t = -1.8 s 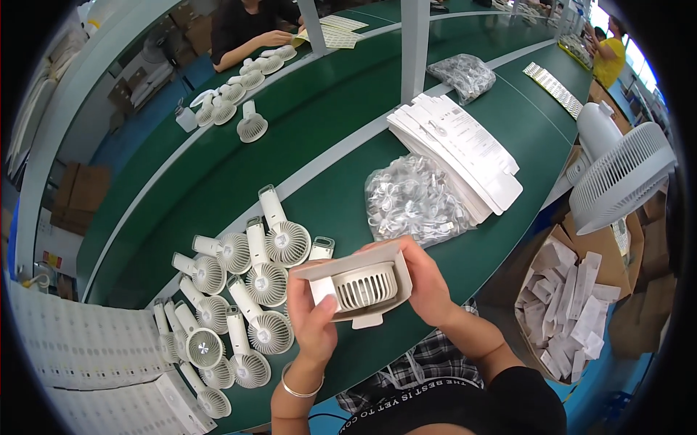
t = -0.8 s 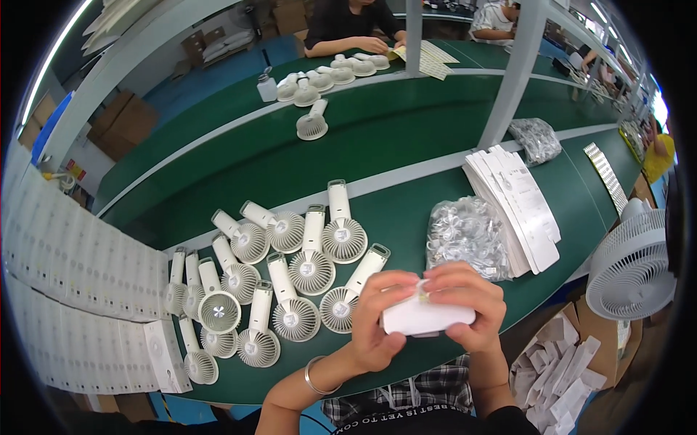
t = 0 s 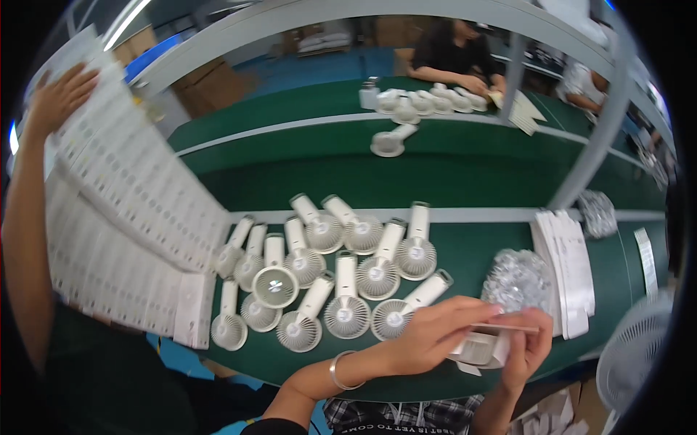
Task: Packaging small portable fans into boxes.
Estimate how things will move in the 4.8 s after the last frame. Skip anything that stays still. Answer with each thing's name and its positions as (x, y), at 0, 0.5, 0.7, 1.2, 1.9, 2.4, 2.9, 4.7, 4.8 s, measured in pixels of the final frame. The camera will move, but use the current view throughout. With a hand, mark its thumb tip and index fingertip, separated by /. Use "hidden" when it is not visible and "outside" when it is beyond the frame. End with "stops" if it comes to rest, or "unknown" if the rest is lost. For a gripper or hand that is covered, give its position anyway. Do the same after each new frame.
white fan retail box: (487, 344) (452, 336) (449, 343) (457, 344) (442, 352) (449, 357) (446, 352) (446, 317) (421, 313)
left hand: (464, 330)/(493, 309) (455, 314)/(468, 310) (454, 310)/(469, 303) (451, 342)/(458, 333) (421, 372)/(439, 354) (432, 387)/(447, 361) (437, 379)/(443, 356) (409, 378)/(399, 358) (390, 379)/(369, 358)
right hand: (513, 328)/(517, 319) (494, 324)/(496, 318) (497, 318)/(494, 312) (482, 345)/(488, 330) (452, 380)/(455, 366) (456, 390)/(453, 369) (440, 373)/(456, 366) (466, 377)/(459, 322) (448, 398)/(438, 333)

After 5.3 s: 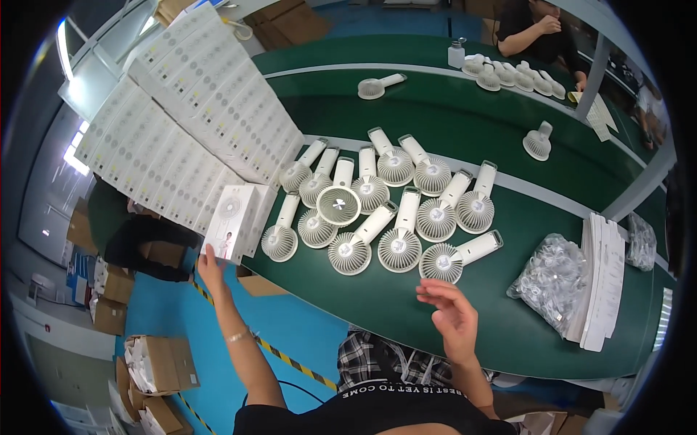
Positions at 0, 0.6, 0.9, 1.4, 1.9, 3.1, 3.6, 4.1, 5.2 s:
white fan retail box: (231, 223) (241, 200) stops
white handheld fan: (376, 87) (376, 87) (376, 87) (369, 95) (470, 160) (510, 223) stops
white handheld fan: (538, 142) (538, 142) (538, 142) (516, 140) (502, 214) (545, 222) stops
left hand: (209, 244)/(207, 244) (328, 90)/(315, 70) (363, 93)/(343, 71) (373, 103)/(356, 87) (469, 182)/(457, 147) (532, 356)/(549, 345) (472, 391)/(491, 390) (471, 392)/(490, 390) (527, 184)/(506, 132)
right hand: (435, 313)/(430, 288) (508, 284)/(511, 267) (534, 291)/(543, 276) (502, 140)/(518, 127) (494, 237)/(506, 203) (532, 411)/(542, 420) outside outside (625, 178)/(634, 141)

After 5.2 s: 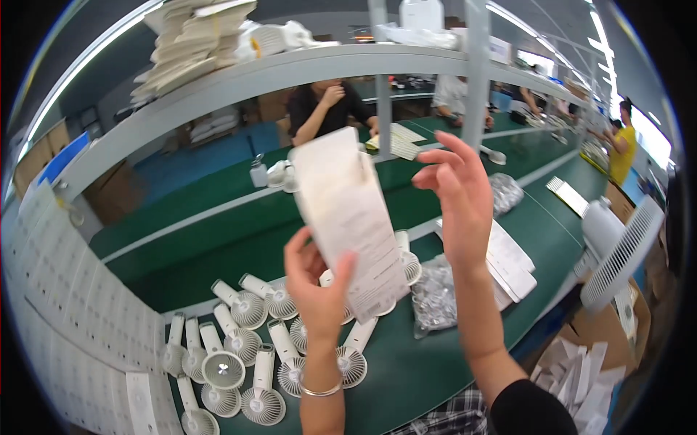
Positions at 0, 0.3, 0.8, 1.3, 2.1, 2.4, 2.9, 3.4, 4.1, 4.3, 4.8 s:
white handheld fan: (406, 263) (406, 263) (406, 263) (406, 263) (406, 263) (406, 263) (411, 239) (478, 262) (413, 344) stops
white fan retail box: (351, 223) (298, 245) (275, 263) (279, 245) (353, 249) (351, 237) (346, 251) (425, 287) (400, 341) (408, 339) (409, 335)
left hand: (358, 254)/(316, 225) (269, 240)/(264, 230) (266, 237)/(248, 238) (257, 236)/(252, 231) (351, 282)/(331, 239) (354, 278)/(328, 241) (345, 284)/(316, 242) (431, 321)/(401, 286) (386, 334)/(390, 312) (385, 337)/(398, 330) (398, 355)/(405, 342)
right hand: (436, 177)/(430, 139) (341, 282)/(330, 226) (397, 247)/(389, 230) (442, 277)/(446, 273) (476, 244)/(478, 235) (418, 237)/(404, 214) (424, 260)/(409, 225) (456, 316)/(501, 216) (428, 321)/(412, 306) (424, 329)/(423, 325) (431, 340)/(422, 330)

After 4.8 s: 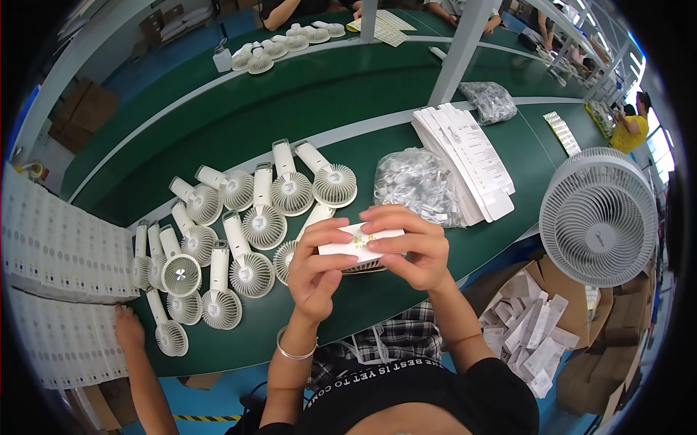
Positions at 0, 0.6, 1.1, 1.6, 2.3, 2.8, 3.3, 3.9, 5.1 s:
white fan retail box: (362, 244) (356, 246) (362, 244) (351, 245) (303, 289) (137, 354) (124, 346) stops
left hand: (340, 272)/(351, 256) (358, 270)/(338, 252) (360, 270)/(336, 254) (367, 266)/(336, 256) (309, 322)/(298, 319) (165, 392)/(148, 385) (127, 365)/(132, 379) (119, 310)/(98, 324) (392, 360)/(390, 317)
right hand: (382, 258)/(372, 244) (361, 268)/(365, 254) (361, 282)/(365, 270) (362, 269)/(370, 243) (350, 295)/(356, 212) (355, 270)/(345, 242) (368, 264)/(362, 251) (506, 218)/(522, 207) (494, 335)/(486, 330)

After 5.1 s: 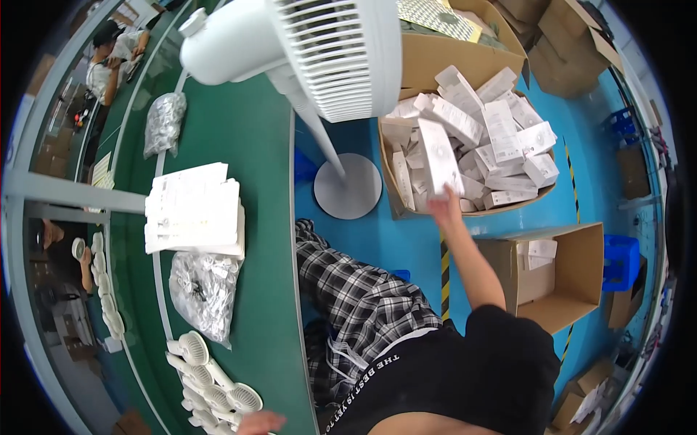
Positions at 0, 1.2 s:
white fan retail box: (440, 159) outside
left hand: outside/(261, 419) outside
right hand: (445, 184)/(437, 188) (205, 256)/(204, 256)

